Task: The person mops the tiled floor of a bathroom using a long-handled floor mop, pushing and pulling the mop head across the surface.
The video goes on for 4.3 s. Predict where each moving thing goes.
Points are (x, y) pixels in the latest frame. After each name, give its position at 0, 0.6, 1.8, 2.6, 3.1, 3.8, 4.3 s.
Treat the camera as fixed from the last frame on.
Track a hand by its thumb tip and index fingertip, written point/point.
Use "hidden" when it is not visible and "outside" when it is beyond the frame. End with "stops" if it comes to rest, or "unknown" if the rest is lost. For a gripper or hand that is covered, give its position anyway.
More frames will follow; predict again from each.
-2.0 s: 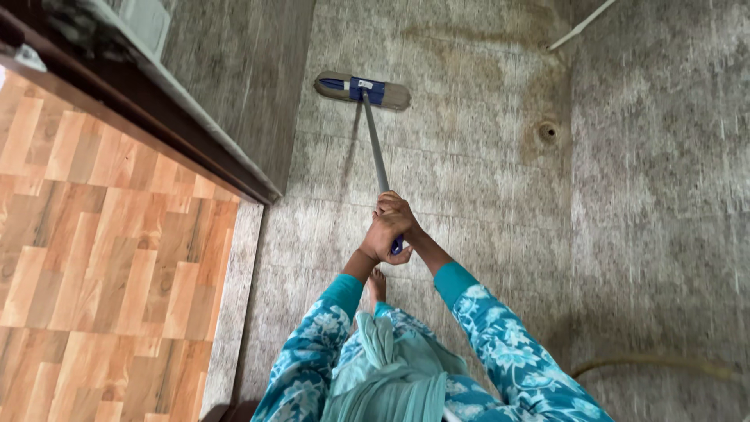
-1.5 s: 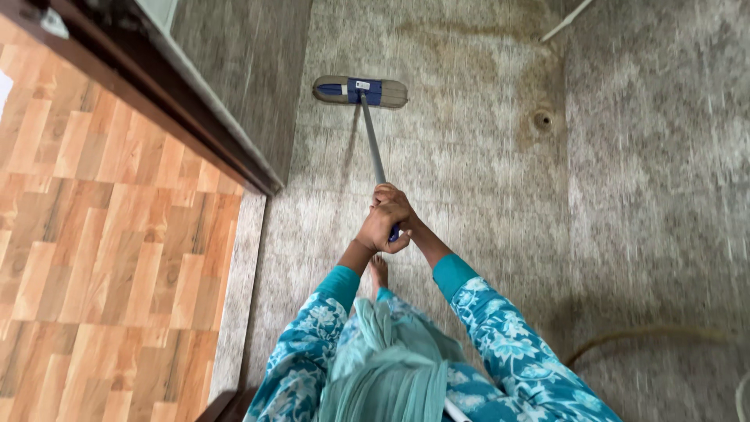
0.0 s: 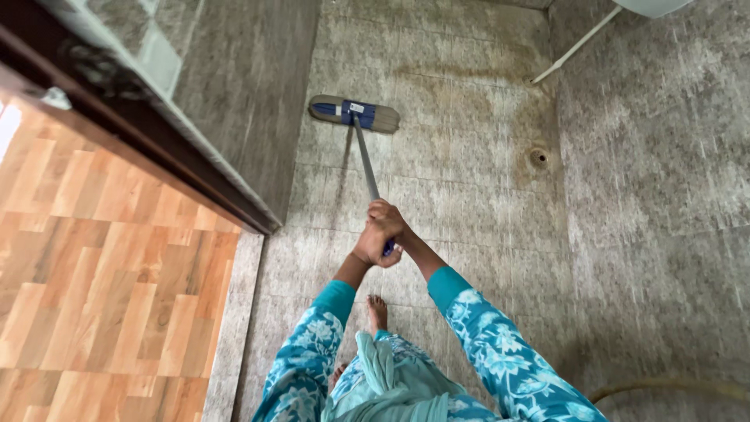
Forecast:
blue flat mop with grey handle: (366, 161) (350, 260) (366, 166) (369, 168) (366, 200) (358, 214) (344, 214)
left hand: (398, 251)/(396, 239) (393, 375)/(382, 355) (389, 243)/(387, 235) (376, 237)/(374, 229) (388, 278)/(381, 265) (396, 323)/(385, 302) (347, 320)/(362, 294)
right hand: (365, 222)/(370, 216) (350, 316)/(353, 308) (362, 226)/(364, 218) (358, 232)/(357, 210) (362, 255)/(361, 237) (353, 281)/(361, 277) (348, 266)/(349, 260)

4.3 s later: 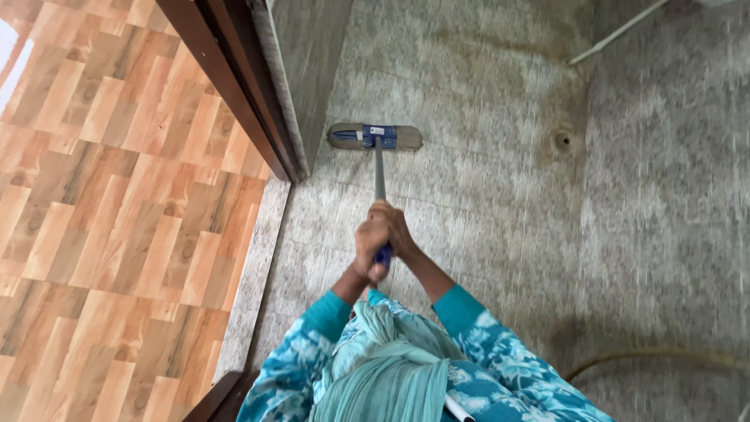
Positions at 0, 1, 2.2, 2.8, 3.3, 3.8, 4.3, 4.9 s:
blue flat mop with grey handle: (380, 171) (386, 241) (411, 139) (403, 207) (407, 181) (420, 133) (409, 170) (407, 198)
left hand: (380, 268)/(391, 249) (403, 374)/(403, 346) (420, 231)/(416, 227) (430, 306)/(426, 295) (426, 296)/(422, 272) (439, 240)/(443, 217) (427, 282)/(429, 260) (428, 339)/(430, 305)
right hand: (373, 224)/(373, 219) (375, 293)/(377, 286) (392, 209)/(390, 197) (386, 253)/(391, 250) (387, 234)/(395, 234) (408, 197)/(416, 197) (394, 228)/(401, 226) (393, 264)/(401, 263)

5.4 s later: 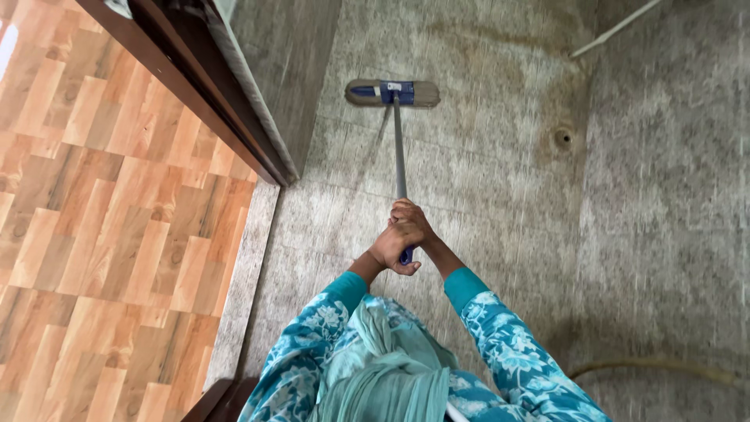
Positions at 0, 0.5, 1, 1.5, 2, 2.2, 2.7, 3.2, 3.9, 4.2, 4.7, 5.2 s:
blue flat mop with grey handle: (400, 148) (400, 176) (381, 246) (381, 230) (371, 239) (373, 226) (372, 251) (379, 218) (388, 172) (389, 186) (381, 243) (380, 234)
left hand: (419, 265)/(419, 242) (429, 287)/(428, 265) (430, 395)/(420, 354) (417, 354)/(413, 322) (429, 388)/(420, 348) (426, 376)/(420, 338) (422, 393)/(413, 358) (414, 349)/(411, 319) (403, 253)/(395, 248) (401, 281)/(393, 275) (431, 379)/(420, 355) (417, 385)/(426, 342)
right hand: (389, 218)/(396, 220) (396, 239)/(405, 240) (385, 290)/(396, 297) (380, 273)/(389, 278) (381, 295)/(391, 301) (382, 292)/(391, 299) (378, 307)/(385, 312) (379, 279)/(385, 281) (366, 228)/(369, 221) (373, 245)/(373, 236) (372, 298)/(385, 296) (383, 280)/(393, 285)

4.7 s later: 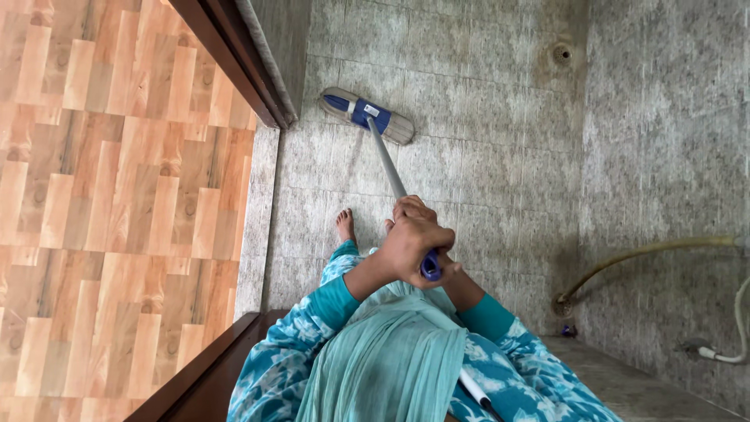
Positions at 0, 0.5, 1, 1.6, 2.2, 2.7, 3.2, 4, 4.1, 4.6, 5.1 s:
blue flat mop with grey handle: (386, 158) (384, 149) (383, 99) (385, 157) (385, 123) (385, 103) (388, 150) (385, 88) (386, 75) (386, 95) (380, 144)
left hand: (450, 271)/(437, 252) (438, 275)/(441, 240) (420, 214)/(417, 190) (460, 267)/(446, 241) (445, 247)/(439, 217) (430, 212)/(429, 189) (470, 266)/(453, 238) (429, 194)/(425, 171) (428, 175)/(424, 153) (422, 208)/(423, 183) (453, 244)/(439, 215)
right hand: (383, 219)/(396, 217) (391, 201)/(403, 206) (386, 173)/(393, 171) (398, 211)/(413, 212) (398, 186)/(407, 189) (394, 167)/(402, 169) (403, 206)/(419, 209) (397, 149)/(398, 145) (409, 146)/(398, 133) (384, 160)/(392, 162) (400, 201)/(395, 187)

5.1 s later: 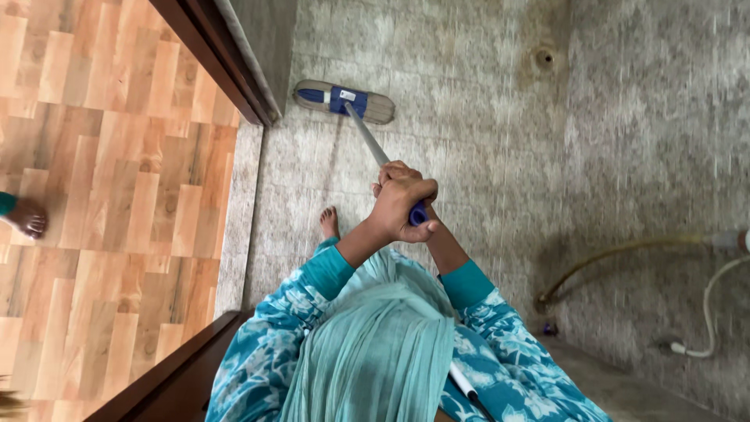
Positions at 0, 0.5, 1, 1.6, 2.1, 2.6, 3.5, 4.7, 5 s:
blue flat mop with grey handle: (367, 136) (372, 160) (374, 146) (374, 41) (370, 89) (366, 141) (374, 80) (375, 185) (381, 115)
left hand: (435, 228)/(423, 203) (430, 268)/(430, 234) (426, 271)/(429, 239) (412, 138)/(408, 117) (396, 210)/(397, 187) (397, 266)/(393, 239) (392, 185)/(389, 166) (418, 327)/(412, 300) (421, 238)/(414, 218)
right hand: (387, 194)/(383, 181) (378, 208)/(385, 207) (379, 202)/(390, 209) (378, 104)/(384, 106) (362, 169)/(363, 157) (357, 214)/(368, 212) (364, 155)/(370, 150) (375, 247)/(390, 251) (383, 185)/(392, 187)

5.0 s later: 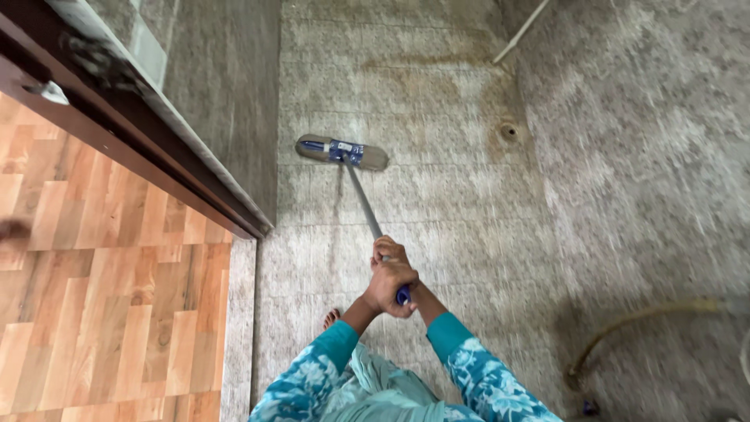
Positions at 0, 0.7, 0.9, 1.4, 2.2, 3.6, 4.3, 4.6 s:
blue flat mop with grey handle: (362, 198) (364, 191) (361, 209) (362, 232) (356, 176) (363, 171) (365, 200) (368, 237)
left hand: (418, 306)/(408, 287) (416, 292)/(412, 273) (421, 318)/(418, 295) (425, 358)/(416, 330) (401, 272)/(396, 258) (415, 260)/(409, 248) (422, 298)/(420, 283) (440, 337)/(429, 319)
right hand: (375, 259)/(384, 259) (377, 254)/(385, 252) (376, 273)/(384, 272) (376, 293)/(388, 295) (367, 244)/(372, 240) (372, 231)/(381, 227) (379, 260)/(386, 258) (390, 288)/(389, 287)

